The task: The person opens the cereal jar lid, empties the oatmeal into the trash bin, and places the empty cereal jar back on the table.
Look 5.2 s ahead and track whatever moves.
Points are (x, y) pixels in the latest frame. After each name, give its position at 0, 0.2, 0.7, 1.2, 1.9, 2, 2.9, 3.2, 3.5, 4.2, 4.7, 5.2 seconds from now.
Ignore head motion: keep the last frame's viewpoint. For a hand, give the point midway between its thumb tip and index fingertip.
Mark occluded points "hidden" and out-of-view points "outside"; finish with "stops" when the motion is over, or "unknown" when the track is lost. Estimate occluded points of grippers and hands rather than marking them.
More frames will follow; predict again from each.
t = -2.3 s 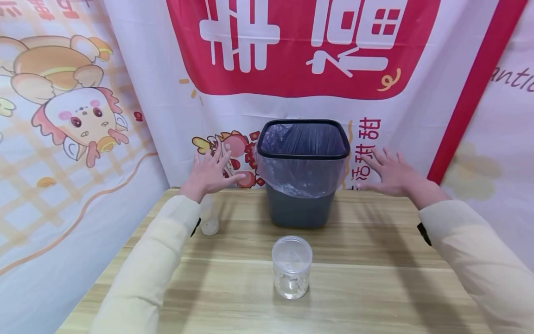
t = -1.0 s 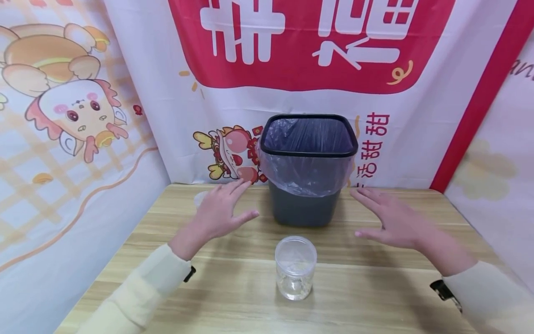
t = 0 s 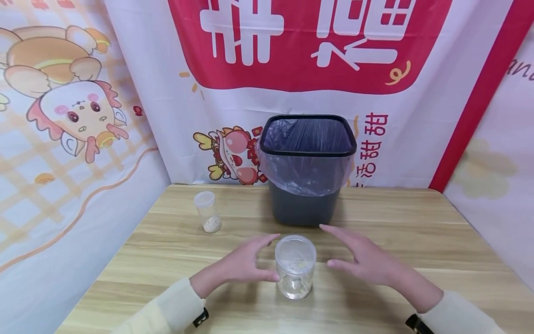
clear plastic jar lid: (295, 252) (295, 252) (295, 252) (296, 253) (302, 250) (302, 250) (309, 250) (308, 251) (307, 252) (306, 242) stops
left hand: (276, 253) (280, 260) (289, 264) (295, 265) (297, 261) (297, 260) (303, 264) (302, 266) (302, 266) (299, 254) (301, 256) (302, 259)
right hand: (319, 243) (314, 247) (305, 253) (297, 254) (300, 248) (301, 247) (300, 248) (300, 249) (300, 250) (302, 243) stops

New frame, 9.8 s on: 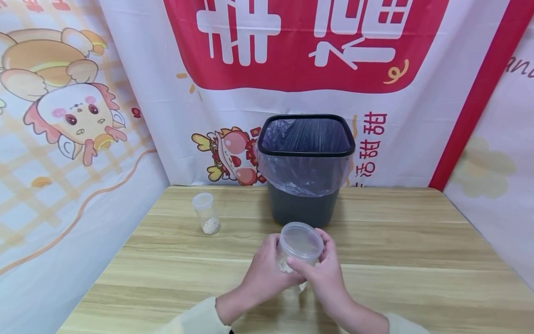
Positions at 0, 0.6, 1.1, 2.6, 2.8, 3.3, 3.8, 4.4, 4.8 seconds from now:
clear plastic cereal jar: (295, 262) (294, 264) (295, 272) (296, 266) (296, 271) (294, 261) (296, 265) (295, 276) (296, 275)

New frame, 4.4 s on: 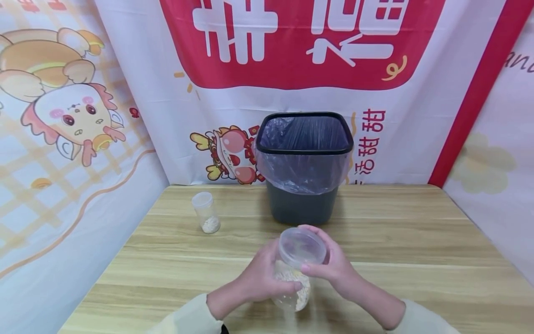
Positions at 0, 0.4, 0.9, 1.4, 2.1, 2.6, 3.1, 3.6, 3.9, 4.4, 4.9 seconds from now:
clear plastic cereal jar: (294, 274) (294, 273) (295, 262) (294, 263) (293, 274) (292, 258) stops
clear plastic jar lid: (302, 247) (302, 247) (301, 241) (301, 244) (302, 247) (297, 238) (300, 243) (301, 241) (307, 234) (325, 223) (342, 218)
left hand: (297, 261) (296, 261) (292, 254) (294, 256) (295, 262) (291, 252) (292, 255) stops
right hand: (296, 244) (298, 244) (297, 241) (296, 241) (297, 245) (299, 239) (295, 240) (297, 237) (303, 232) (321, 221) (337, 216)

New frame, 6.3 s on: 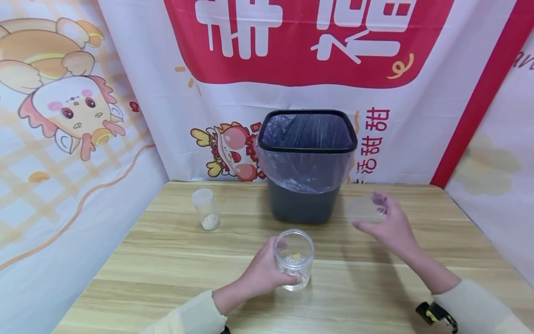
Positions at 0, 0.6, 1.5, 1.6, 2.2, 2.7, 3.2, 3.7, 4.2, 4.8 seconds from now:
clear plastic jar lid: (365, 210) (369, 212) (371, 224) (370, 226) (364, 229) (361, 228) (360, 229) (361, 230) stops
right hand: (359, 205) (360, 208) (370, 232) (370, 234) (363, 231) (356, 227) (352, 229) (351, 234) (352, 226) (344, 231)

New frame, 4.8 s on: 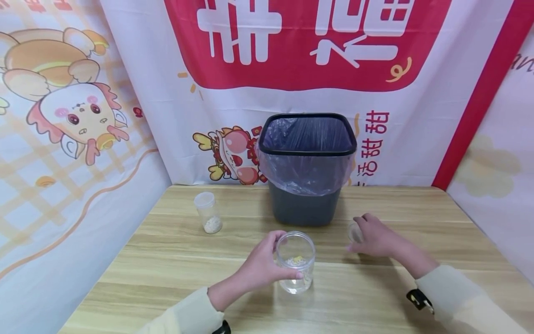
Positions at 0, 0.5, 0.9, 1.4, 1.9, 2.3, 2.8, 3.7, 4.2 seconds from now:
clear plastic cereal jar: (295, 263) (295, 262) (294, 262) (300, 258) (303, 257) stops
left hand: (290, 252) (292, 254) (290, 251) (290, 247) (291, 248) (290, 249) (290, 249) (288, 247) (277, 214)
right hand: (345, 233) (336, 242) (330, 244) (321, 246) (315, 250) (308, 254) (301, 257) stops

